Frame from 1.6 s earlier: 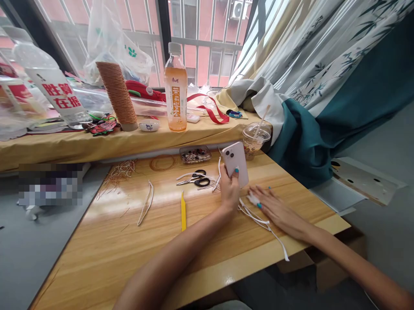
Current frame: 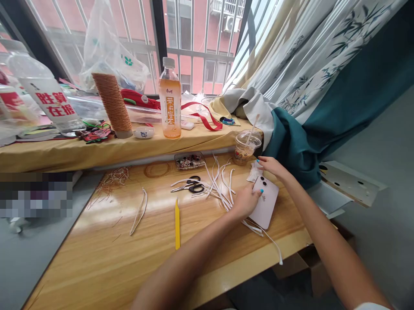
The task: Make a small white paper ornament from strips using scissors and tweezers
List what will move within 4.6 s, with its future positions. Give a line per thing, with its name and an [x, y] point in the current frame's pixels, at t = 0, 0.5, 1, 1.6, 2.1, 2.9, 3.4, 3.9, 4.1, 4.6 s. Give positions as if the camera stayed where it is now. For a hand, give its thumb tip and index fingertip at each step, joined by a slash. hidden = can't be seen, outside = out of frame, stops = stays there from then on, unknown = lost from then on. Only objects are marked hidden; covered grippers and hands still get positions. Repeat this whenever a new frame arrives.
pale pink iPhone: [264, 202] [264, 204] [269, 194] [285, 202] [278, 198] [282, 201] stops
white tissue: [255, 171] [243, 167] stops
pair of short white paper strips: [141, 211] [141, 211] [141, 211] [141, 211] [141, 211] [157, 185] [164, 193] [164, 200] [169, 196] [171, 206]
yellow tweezers: [177, 224] [177, 224] [177, 224] [177, 224] [177, 224] [152, 232] [154, 230] [158, 226] stops
left hand: [261, 192]/[262, 187] [260, 192]/[262, 192] [258, 184]/[265, 186] [249, 183]/[255, 185] [260, 175]/[259, 174] [153, 190]/[156, 193] [162, 188]/[165, 190] [161, 188]/[162, 190] [165, 191]/[164, 193] [168, 196]/[167, 196]
right hand: [254, 160]/[252, 160] [247, 168]/[250, 169] [267, 191]/[263, 185] [285, 189]/[283, 184] [284, 189]/[281, 186] [161, 228]/[157, 228] [159, 202]/[156, 186] [163, 200]/[156, 190] [168, 190]/[165, 175] [168, 191]/[163, 184]

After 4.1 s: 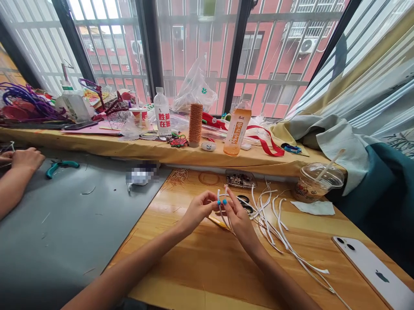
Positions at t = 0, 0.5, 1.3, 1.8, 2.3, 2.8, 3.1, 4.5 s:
pair of short white paper strips: [224, 208] [226, 217] [232, 217] [243, 205] [242, 203] [238, 208] [236, 209] [262, 209]
left hand: [222, 201]/[218, 203] [224, 207]/[221, 206] [232, 216]/[226, 213] [232, 220]/[233, 225] [224, 212]/[231, 210] [238, 222]/[237, 217] [233, 219]/[238, 226] [236, 227]/[236, 236]
right hand: [224, 201]/[221, 187] [225, 202]/[219, 195] [235, 196]/[230, 194] [253, 193]/[251, 191] [252, 195]/[252, 191] [245, 193]/[241, 194] [244, 193]/[242, 194] [268, 189]/[266, 190]

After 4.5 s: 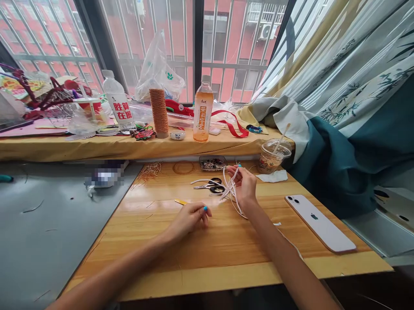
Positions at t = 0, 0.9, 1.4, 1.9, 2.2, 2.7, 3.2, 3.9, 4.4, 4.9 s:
pair of short white paper strips: [230, 184] [188, 183] [186, 182] [185, 185] [189, 186] [188, 191] [191, 196] [194, 193] [195, 193] [194, 199]
left hand: [209, 205]/[210, 213] [184, 182]/[182, 184] [192, 189]/[191, 194] [187, 186]/[188, 184] [186, 191]/[197, 185] [189, 200]/[203, 192] [188, 194]/[197, 191] [188, 191]/[194, 191] [188, 194]/[194, 191] [188, 195]/[193, 197]
right hand: [234, 166]/[233, 168] [191, 194]/[191, 198] [191, 194]/[192, 198] [190, 197]/[188, 196] [195, 194]/[192, 191] [198, 191]/[193, 198] [196, 197]/[190, 196] [200, 194]/[193, 194] [202, 193]/[193, 192] [197, 198]/[193, 202]

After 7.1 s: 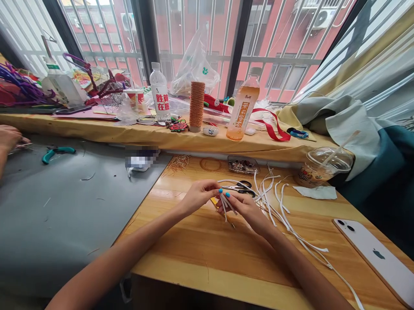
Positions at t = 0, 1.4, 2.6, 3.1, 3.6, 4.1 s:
pair of short white paper strips: [224, 202] [218, 196] [219, 194] [218, 196] [221, 193] [225, 191]
thin copper-colored wire: hidden hidden hidden hidden [204, 166] [222, 189]
left hand: [223, 191]/[221, 196] [222, 187]/[219, 196] [212, 171]/[213, 171] [208, 167]/[210, 168] [200, 154]/[202, 153] [220, 183]/[220, 185]
right hand: [225, 195]/[215, 200] [224, 204]/[220, 212] [221, 197]/[216, 201] [219, 201]/[215, 201] [221, 197]/[217, 201] [224, 194]/[217, 192]

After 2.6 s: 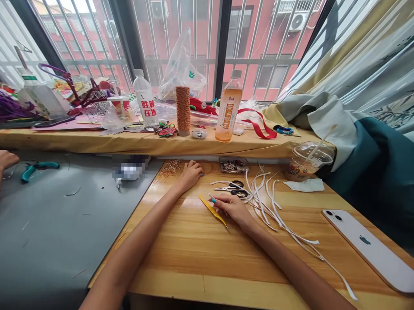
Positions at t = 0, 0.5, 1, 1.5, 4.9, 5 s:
pair of short white paper strips: [212, 197] [210, 199] [213, 196] [216, 193] [218, 191] [218, 189]
thin copper-colored wire: hidden hidden [195, 169] [213, 191] [224, 202] [225, 200]
left hand: [204, 173]/[205, 174] [200, 170]/[202, 171] [190, 158]/[192, 157] [211, 186]/[211, 187] [211, 189]/[211, 191] [211, 188]/[211, 191]
right hand: [212, 200]/[209, 204] [212, 204]/[207, 204] [213, 200]/[210, 204] [216, 197]/[209, 195] unknown

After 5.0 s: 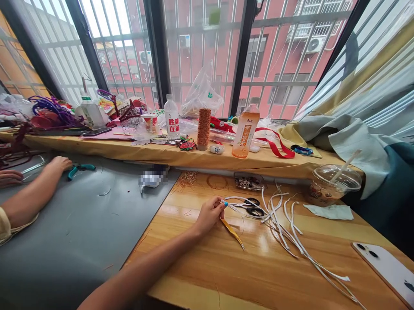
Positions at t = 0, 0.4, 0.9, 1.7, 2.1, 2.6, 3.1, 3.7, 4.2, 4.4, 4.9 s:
thin copper-colored wire: [240, 217] [225, 209] [227, 208] [222, 205] [223, 208] [227, 208] [225, 210] [230, 208] [226, 209] stops
left hand: [226, 203]/[226, 206] [226, 203]/[226, 207] [221, 210]/[231, 201] [223, 198]/[221, 202] [223, 202]/[220, 208] [225, 205]/[224, 208] [219, 205]/[219, 208] [226, 210]/[229, 213] [224, 207]/[225, 210] stops

